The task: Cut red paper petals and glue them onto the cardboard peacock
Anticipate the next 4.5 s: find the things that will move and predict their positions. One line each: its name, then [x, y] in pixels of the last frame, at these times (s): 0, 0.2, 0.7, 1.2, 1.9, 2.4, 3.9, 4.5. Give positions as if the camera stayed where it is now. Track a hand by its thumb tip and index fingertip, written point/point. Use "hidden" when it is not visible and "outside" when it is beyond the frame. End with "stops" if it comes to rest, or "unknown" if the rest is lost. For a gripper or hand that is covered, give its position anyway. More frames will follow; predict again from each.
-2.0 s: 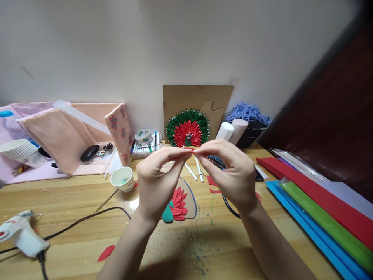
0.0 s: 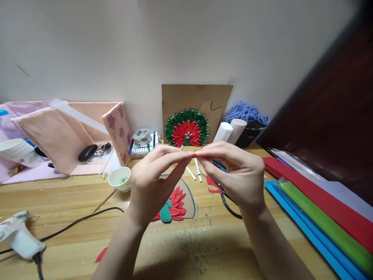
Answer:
red paper petal: [194, 156] [193, 156] [192, 156] [192, 157] [190, 160] [189, 160] [196, 161] [196, 163]
left hand: [186, 163]/[196, 155] [185, 161]/[194, 154] [186, 160]/[190, 156] [187, 161]/[191, 158] [181, 162]/[182, 161] [185, 164]/[194, 158] [197, 168]/[197, 167] [195, 164]/[192, 166]
right hand: [201, 160]/[196, 156] [202, 160]/[194, 156] [204, 159]/[196, 157] [199, 161]/[196, 159] [197, 160]/[196, 159] [196, 164]/[193, 161] [198, 158]/[199, 161] [197, 161]/[199, 165]

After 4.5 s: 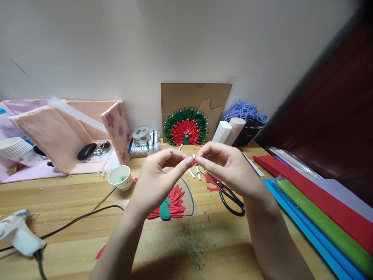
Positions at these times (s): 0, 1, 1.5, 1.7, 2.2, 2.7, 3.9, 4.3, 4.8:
red paper petal: [195, 161] [192, 155] [194, 155] [196, 154] stops
left hand: [194, 161]/[191, 163] [192, 153]/[191, 155] [193, 153]/[193, 154] [194, 154]/[195, 154] [198, 163]/[200, 156] [196, 163]/[199, 166] [191, 163]/[192, 164] stops
right hand: [196, 159]/[197, 163] [195, 154]/[196, 155] [195, 153]/[198, 157] [197, 152]/[200, 154] [197, 149]/[199, 154] [200, 151]/[199, 152] [200, 148]/[200, 155] [204, 150]/[204, 147] [206, 152]/[202, 151]

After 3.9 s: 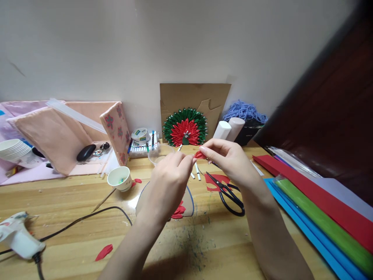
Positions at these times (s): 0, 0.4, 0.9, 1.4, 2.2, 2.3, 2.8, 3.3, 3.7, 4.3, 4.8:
left hand: [191, 164]/[191, 165] [192, 164]/[191, 165] [192, 163]/[191, 163] [191, 163]/[191, 162] [193, 164]/[192, 163] [193, 165]/[192, 165] [194, 165]/[194, 164] [196, 167]/[197, 164] [196, 166]/[198, 162] [197, 168]/[200, 160] [198, 168]/[201, 160]
right hand: [199, 148]/[199, 156] [203, 150]/[203, 147] [205, 153]/[202, 152] [205, 154]/[203, 148] [208, 154]/[208, 146] [205, 158]/[203, 149] [207, 154]/[206, 153] [205, 158]/[204, 155] [205, 159]/[205, 156] [208, 158]/[202, 156] [210, 158]/[208, 158]

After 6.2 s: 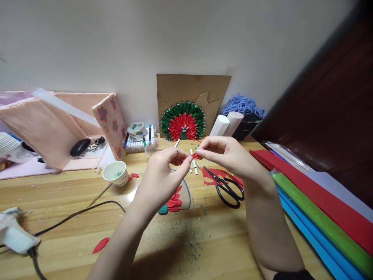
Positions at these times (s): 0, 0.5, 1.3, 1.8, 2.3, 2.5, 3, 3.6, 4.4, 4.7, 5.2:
red paper petal: [196, 156] [195, 159] [185, 193] [183, 193] [180, 192] [181, 192] [183, 193] [186, 191] [185, 191] [169, 218] [108, 246]
left hand: [193, 158]/[194, 162] [193, 160]/[193, 166] [158, 143]/[162, 147] [160, 143]/[164, 148] [158, 143]/[164, 149] [158, 143]/[164, 148] [179, 199]/[174, 198] [178, 193]/[177, 193] [183, 201]/[184, 206] [167, 218]/[175, 228] [110, 248]/[119, 251]
right hand: [196, 153]/[197, 156] [194, 155]/[195, 159] [188, 190]/[190, 194] [185, 192]/[189, 197] [182, 190]/[185, 193] [184, 190]/[188, 193] [186, 192]/[189, 194] [189, 187]/[191, 189] [191, 193]/[192, 193] [172, 225]/[166, 236] [103, 248]/[105, 241]

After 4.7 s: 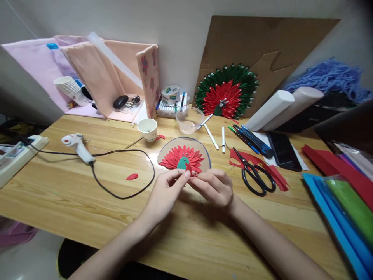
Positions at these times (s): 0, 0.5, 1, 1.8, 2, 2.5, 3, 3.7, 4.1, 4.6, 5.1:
red paper petal: [191, 172] [138, 174] [118, 178] [112, 173] [111, 176] [110, 177] [108, 175] [106, 178] [107, 176] stops
left hand: [190, 171]/[195, 181] [140, 175]/[146, 181] [113, 179]/[118, 181] [105, 181]/[110, 177] [102, 185]/[107, 178] [102, 187]/[104, 181] [95, 177]/[100, 170] [102, 183]/[104, 176] [102, 179]/[105, 175] [101, 177]/[102, 175] [102, 177]/[103, 169]
right hand: [192, 179]/[186, 184] [136, 173]/[137, 170] [115, 168]/[122, 171] [113, 169]/[119, 166] [112, 173]/[118, 167] [114, 178]/[115, 170] [114, 175]/[114, 172] [113, 176]/[111, 176] [115, 174]/[112, 175] [115, 173]/[114, 173] [116, 171]/[116, 171]

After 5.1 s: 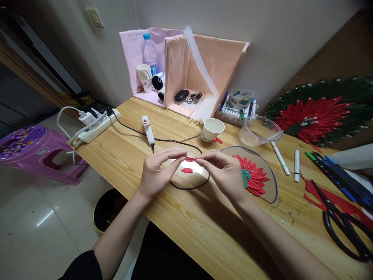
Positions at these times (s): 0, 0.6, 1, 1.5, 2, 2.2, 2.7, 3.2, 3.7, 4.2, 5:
red paper petal: [191, 159] [192, 159] [190, 158] [187, 159] [154, 148] [139, 146] [134, 140] [136, 141] [137, 142] [137, 142] [121, 122]
white hot glue gun: [147, 129] [147, 129] [147, 129] [147, 129] [147, 129] [147, 129] [157, 134] [159, 144] [158, 144] [158, 144] [152, 121]
left hand: [186, 161]/[188, 154] [185, 162]/[194, 159] [179, 157]/[185, 152] [181, 163]/[186, 159] [150, 149]/[151, 148] [136, 147]/[138, 148] [130, 142]/[133, 145] [133, 143]/[135, 145] [134, 143]/[136, 146] [134, 143]/[136, 145] [114, 123]/[119, 126]
right hand: [198, 160]/[197, 160] [197, 161]/[196, 161] [196, 160]/[195, 160] [191, 159]/[191, 159] [171, 144]/[170, 146] [150, 141]/[158, 134] [155, 142]/[156, 142] [158, 152]/[159, 154] [157, 153]/[158, 154] [157, 153]/[158, 155] [149, 127]/[152, 127]

